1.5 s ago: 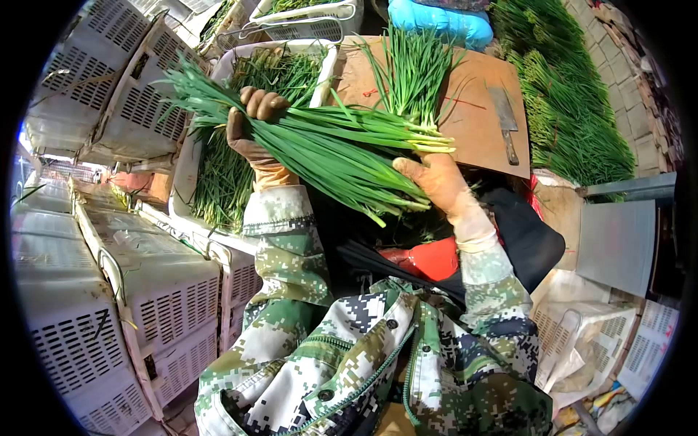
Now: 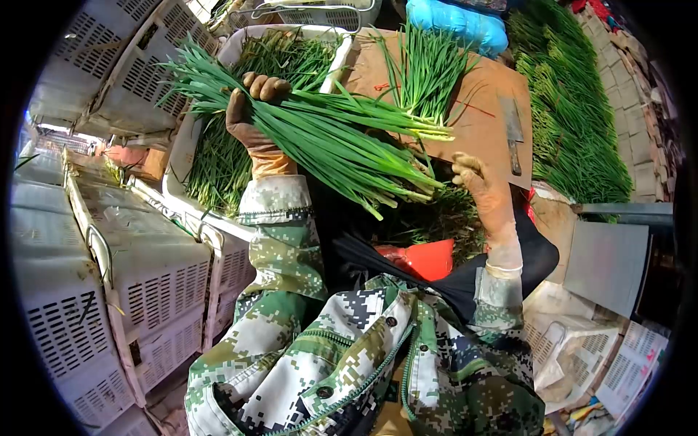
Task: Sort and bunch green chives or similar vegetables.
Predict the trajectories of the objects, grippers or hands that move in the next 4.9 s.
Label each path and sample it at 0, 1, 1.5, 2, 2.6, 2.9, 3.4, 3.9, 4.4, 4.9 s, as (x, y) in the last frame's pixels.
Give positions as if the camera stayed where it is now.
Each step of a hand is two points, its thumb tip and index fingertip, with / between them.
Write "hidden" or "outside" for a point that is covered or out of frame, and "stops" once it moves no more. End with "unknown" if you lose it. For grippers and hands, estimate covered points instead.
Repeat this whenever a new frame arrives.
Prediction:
bunch of long green chives: (311, 129) (295, 129) (315, 126) (308, 124) (309, 127) (302, 119) (310, 116) (302, 116) (296, 120) (305, 125)
left hand: (233, 92)/(243, 79) (242, 101)/(257, 84) (235, 92)/(245, 80) (239, 88)/(248, 83) (233, 89)/(243, 81) (218, 94)/(226, 86) (223, 91)/(231, 81) (226, 89)/(234, 79) (215, 98)/(223, 87) (230, 92)/(239, 81)
right hand: (460, 170)/(456, 161) (547, 154)/(538, 170) (427, 176)/(427, 139) (368, 137)/(365, 121) (455, 139)/(431, 155) (555, 225)/(544, 234) (420, 146)/(425, 127) (422, 148)/(416, 152) (457, 182)/(453, 163) (380, 151)/(380, 134)

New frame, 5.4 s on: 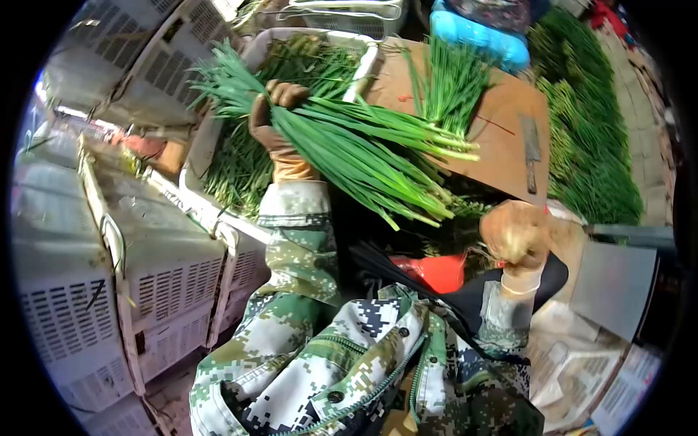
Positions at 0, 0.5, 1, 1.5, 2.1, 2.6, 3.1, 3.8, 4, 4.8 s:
bunch of long green chives: (327, 136) (342, 139) (343, 140) (342, 138) (328, 134) (334, 132) stops
left hand: (257, 96)/(266, 87) (258, 94)/(268, 85) (268, 93)/(279, 86) (270, 89)/(284, 78) (259, 90)/(269, 84) (257, 91)/(268, 81) (266, 90)/(277, 79) (267, 88)/(278, 78) (264, 89)/(274, 78) (263, 96)/(273, 83)
right hand: (533, 217)/(509, 243) (451, 206)/(455, 176) (455, 172)/(448, 153) (458, 177)/(442, 177) (561, 234)/(555, 240) (474, 200)/(475, 180) (449, 156)/(445, 145) (462, 169)/(453, 162) (455, 178)/(449, 162) (468, 186)/(478, 171)

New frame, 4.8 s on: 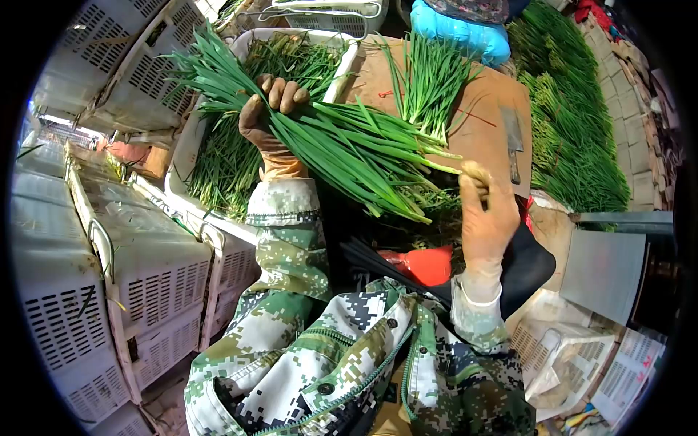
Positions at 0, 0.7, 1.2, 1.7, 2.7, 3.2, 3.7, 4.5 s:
bunch of long green chives: (322, 133) (320, 143) (326, 147) (331, 146) (332, 148) (331, 152) (338, 151) (332, 146)
left hand: (252, 97)/(262, 83) (232, 115)/(243, 100) (241, 123)/(253, 107) (265, 126)/(276, 110) (261, 116)/(274, 100) (263, 122)/(277, 103) (265, 119)/(275, 101) (261, 126)/(269, 109)
right hand: (454, 179)/(463, 164) (561, 170)/(548, 180) (453, 196)/(456, 187) (442, 162)/(430, 172) (435, 183)/(438, 167) (433, 179)/(433, 181) (467, 221)/(465, 225) (427, 201)/(431, 209)

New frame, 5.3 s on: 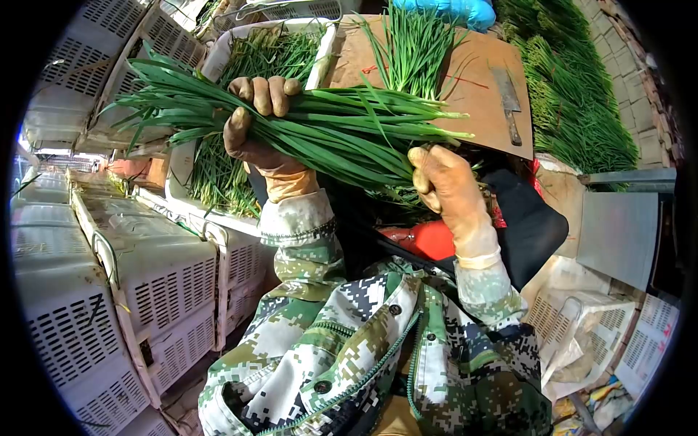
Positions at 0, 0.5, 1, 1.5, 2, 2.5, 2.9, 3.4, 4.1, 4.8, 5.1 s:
bunch of long green chives: (303, 125) (309, 125) (310, 130) (307, 129) (309, 125) (298, 126) (316, 122) (318, 121) (324, 125) (266, 74) (283, 73)
left hand: (236, 113)/(242, 95) (255, 106)/(261, 91) (230, 100)/(236, 94) (219, 100)/(227, 93) (219, 97)/(226, 88) (208, 99)/(216, 91) (229, 86)/(237, 86) (241, 81)/(248, 77) (254, 83)/(263, 79) (195, 75)/(206, 65) (206, 79)/(220, 67)
right hand: (418, 147)/(414, 161) (414, 141)/(400, 143) (523, 172)/(512, 168) (471, 186)/(468, 176) (424, 150)/(435, 123) (471, 195)/(474, 193) (455, 170)/(445, 135) (446, 150)/(437, 139) (490, 142)/(472, 155) (434, 148)/(434, 130) (389, 104)/(393, 84)

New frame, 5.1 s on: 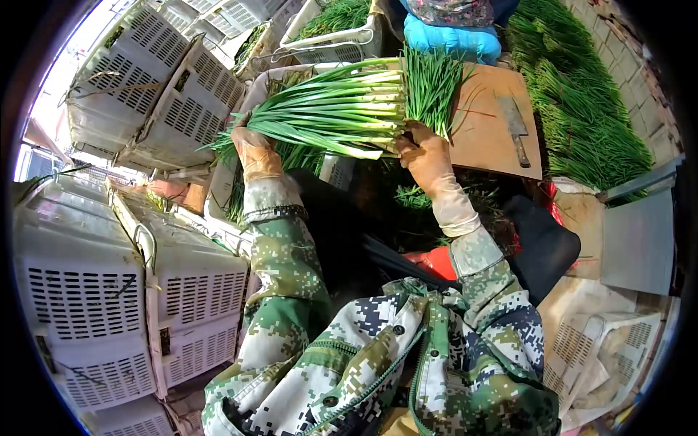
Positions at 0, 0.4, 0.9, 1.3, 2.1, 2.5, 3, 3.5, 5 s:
bunch of long green chives: (311, 111) (311, 112) (327, 111) (343, 119) (321, 107) (326, 117) (333, 125) (339, 129) (341, 132)
left hand: (244, 113)/(256, 103) (244, 111)/(255, 100) (256, 109)/(265, 98) (276, 106)/(288, 98) (258, 112)/(267, 103) (259, 113)/(270, 105) (265, 114)/(277, 106) (278, 110)/(292, 104) (265, 119)/(277, 107)
right hand: (398, 136)/(401, 118) (442, 192)/(444, 188) (421, 140)/(417, 129) (427, 148)/(429, 124) (470, 218)/(469, 214) (415, 141)/(418, 120) (422, 145)/(423, 129) (441, 149)/(439, 141) (440, 139)/(428, 120)

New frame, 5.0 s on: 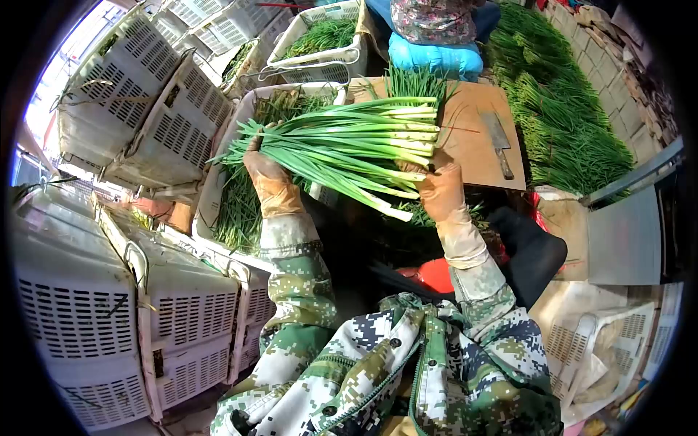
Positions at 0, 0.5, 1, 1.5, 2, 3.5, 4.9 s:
bunch of long green chives: (329, 147) (331, 147) (317, 145) (304, 128) (317, 135) (329, 143) (331, 163)
left hand: (254, 134)/(266, 122) (257, 128)/(269, 120) (248, 133)/(261, 122) (233, 137)/(242, 124) (253, 139)/(259, 124) (257, 129)/(267, 118) (254, 128)/(258, 118)
right hand: (431, 155)/(419, 137) (430, 150)/(424, 149) (465, 166)/(462, 155) (426, 169)/(430, 148) (390, 156)/(388, 132) (396, 175)/(404, 156) (431, 190)/(426, 177)

